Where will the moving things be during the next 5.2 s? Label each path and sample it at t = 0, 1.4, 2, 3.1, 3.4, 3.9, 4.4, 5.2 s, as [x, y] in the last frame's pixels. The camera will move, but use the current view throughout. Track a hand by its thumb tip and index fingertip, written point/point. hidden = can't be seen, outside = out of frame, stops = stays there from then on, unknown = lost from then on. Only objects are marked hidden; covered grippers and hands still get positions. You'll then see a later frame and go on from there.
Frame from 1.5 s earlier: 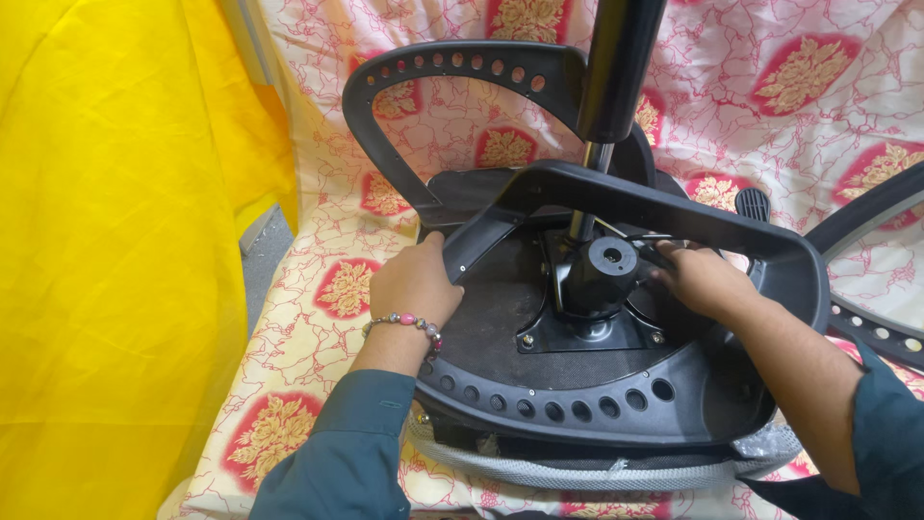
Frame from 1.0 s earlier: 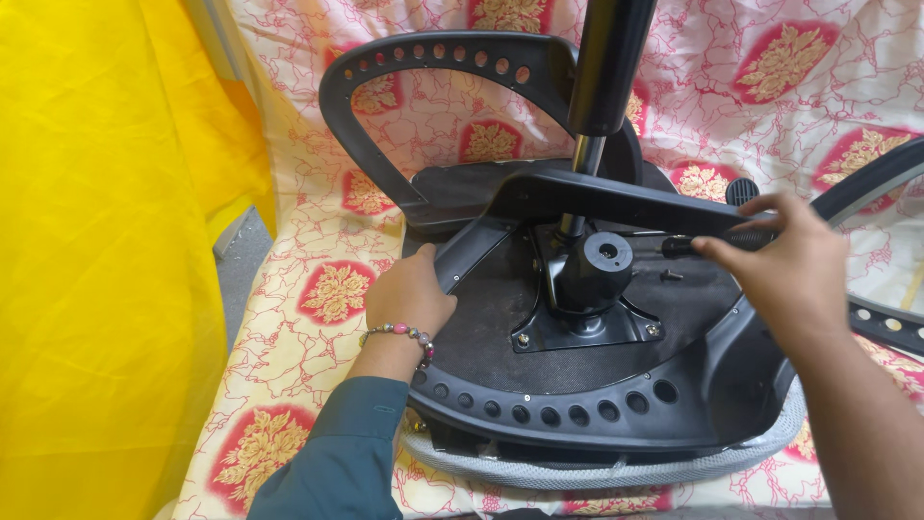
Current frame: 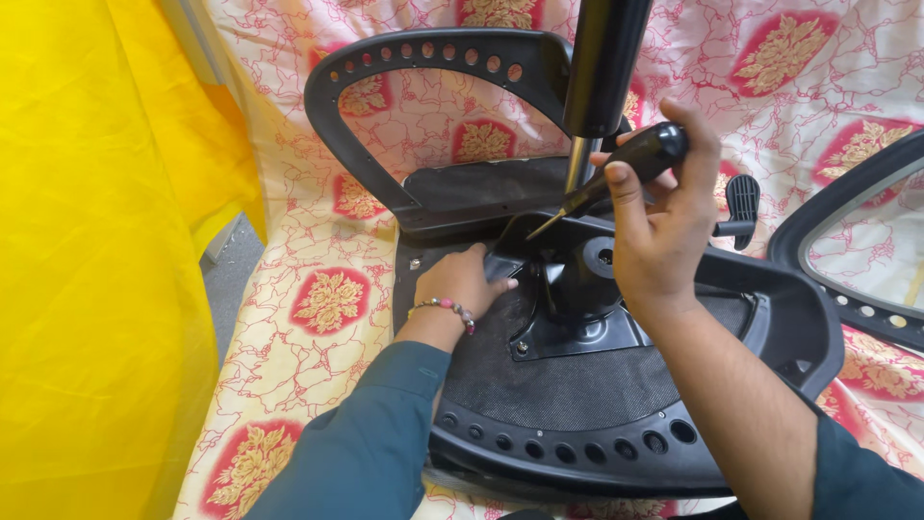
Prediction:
black-handled screwdriver: [606, 176] [535, 211] [531, 209] [517, 202] [512, 207] [524, 206] stops
black plastic loop armrest with holes: [715, 269] [686, 264] stops
left hand: [516, 282]/[486, 250] [504, 302]/[480, 277] stops
right hand: [615, 161]/[666, 117] [536, 188]/[562, 148] [526, 193]/[552, 153] [512, 190]/[520, 150] [513, 189]/[510, 161] [532, 177]/[513, 180] [572, 148]/[518, 160] [562, 144]/[548, 158]

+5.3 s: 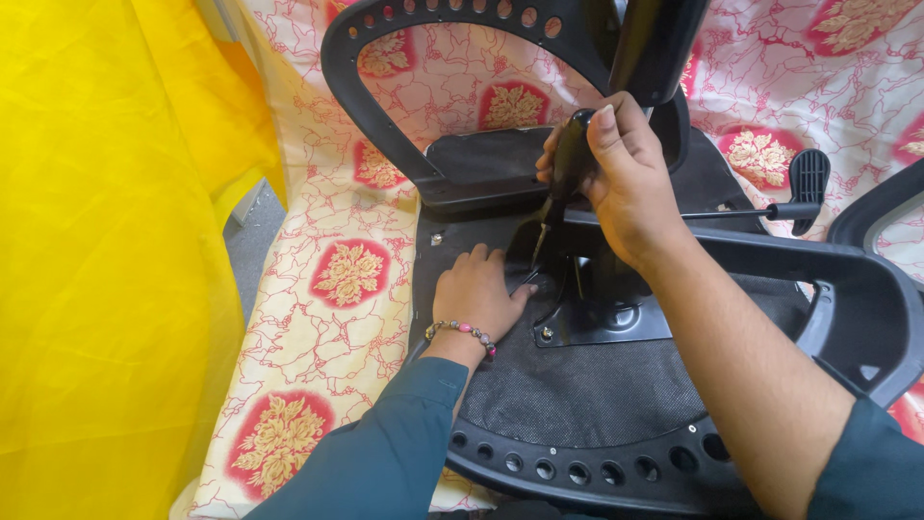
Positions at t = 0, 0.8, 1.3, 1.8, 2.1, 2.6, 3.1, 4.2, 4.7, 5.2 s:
black-handled screwdriver: [562, 181] [571, 188] [558, 185] [561, 192] [556, 190] [555, 192] [542, 196] [522, 198] [536, 191] [538, 196]
right hand: [607, 107]/[583, 126] [585, 130]/[587, 129] [596, 130]/[553, 145] [605, 118]/[573, 140] [607, 114]/[558, 147] [593, 142]/[559, 140] [552, 164]/[527, 160] [553, 144]/[509, 173] [556, 144]/[536, 150] [561, 147]/[543, 136]

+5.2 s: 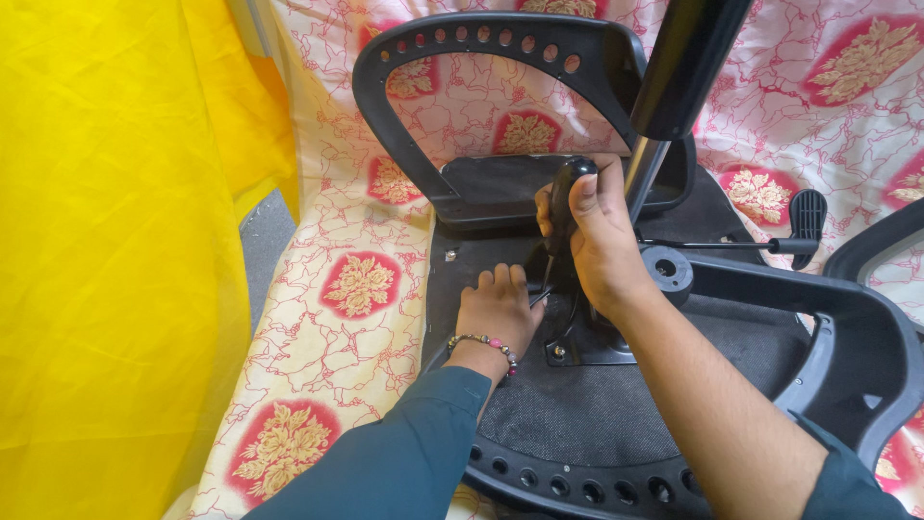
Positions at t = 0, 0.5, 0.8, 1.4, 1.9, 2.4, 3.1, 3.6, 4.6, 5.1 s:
black-handled screwdriver: [563, 220] [558, 221] [557, 221] [551, 220] [560, 219] [581, 218] [576, 216] [582, 215] stops
right hand: [592, 176]/[568, 165] [602, 175]/[556, 178] [590, 174]/[547, 186] [581, 174]/[538, 184] [554, 195]/[562, 171] [635, 187]/[585, 175] [600, 173]/[586, 166] [622, 174]/[587, 162] [654, 149]/[584, 179] [655, 151]/[586, 173]

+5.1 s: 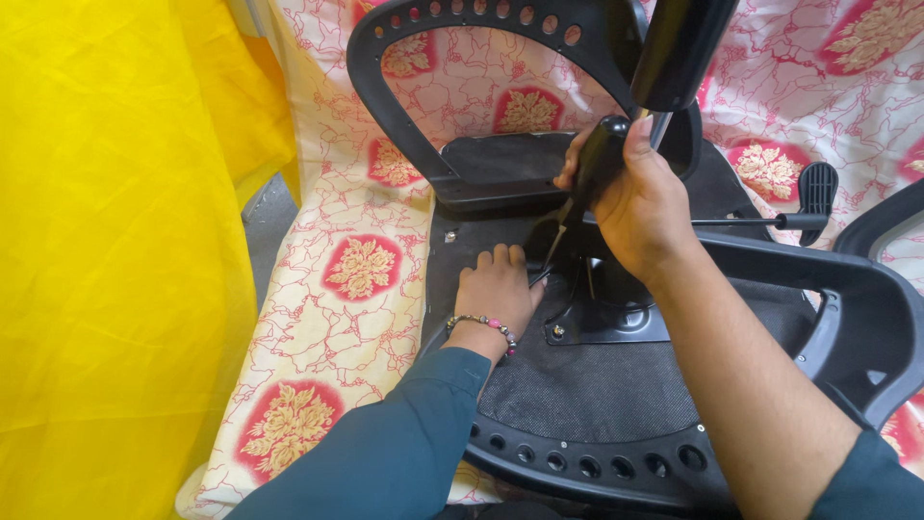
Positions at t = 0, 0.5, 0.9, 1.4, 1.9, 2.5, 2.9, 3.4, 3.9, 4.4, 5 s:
black-handled screwdriver: [583, 185] [573, 186] [573, 189] [587, 196] [568, 195] [573, 184] [566, 186] [563, 184] [579, 185] stops
left hand: [544, 283]/[514, 262] [542, 287]/[513, 262] [538, 284]/[510, 263] [541, 287]/[513, 244] [540, 290]/[536, 256] stops
right hand: [655, 120]/[584, 146] [604, 129]/[577, 117] [604, 144]/[565, 127] [574, 173]/[583, 129] [547, 197]/[567, 135] [574, 160]/[598, 112] [587, 153]/[583, 110] [564, 178]/[584, 117] [573, 171]/[601, 117] [581, 172]/[605, 114] [574, 166]/[601, 138]

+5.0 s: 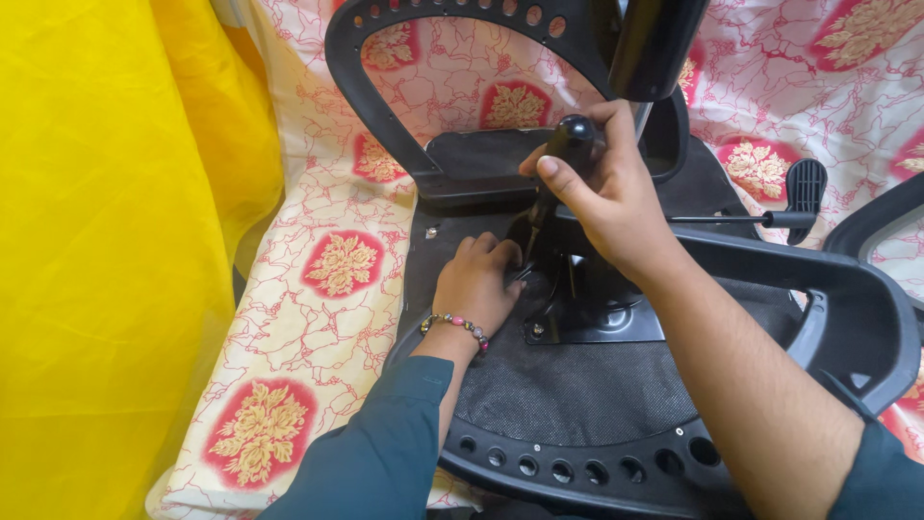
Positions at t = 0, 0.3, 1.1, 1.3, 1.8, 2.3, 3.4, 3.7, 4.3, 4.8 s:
right hand: [544, 162]/[573, 133] [555, 147]/[566, 117] [551, 156]/[560, 111] [540, 176]/[582, 112] [554, 165]/[574, 106] [553, 156]/[574, 105] [549, 161]/[568, 109] [557, 161]/[585, 105] [552, 170]/[573, 103] [541, 179]/[564, 116]

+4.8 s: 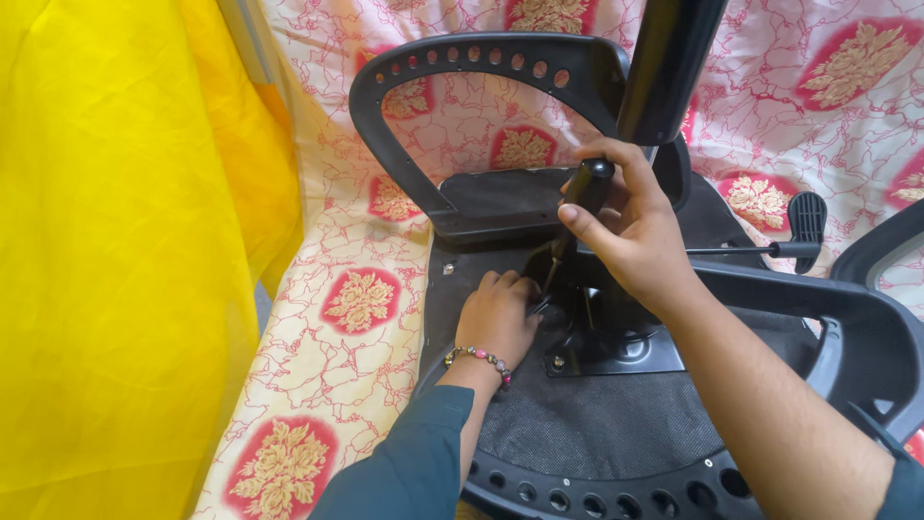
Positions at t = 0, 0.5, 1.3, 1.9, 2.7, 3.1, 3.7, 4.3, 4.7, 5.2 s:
right hand: [563, 214]/[582, 157] [572, 203]/[593, 149] [568, 211]/[570, 154] [575, 206]/[584, 142] [585, 203]/[600, 163] [585, 202]/[587, 158] [579, 206]/[584, 156] [583, 197]/[586, 155] [570, 204]/[578, 163] [573, 202]/[583, 147]

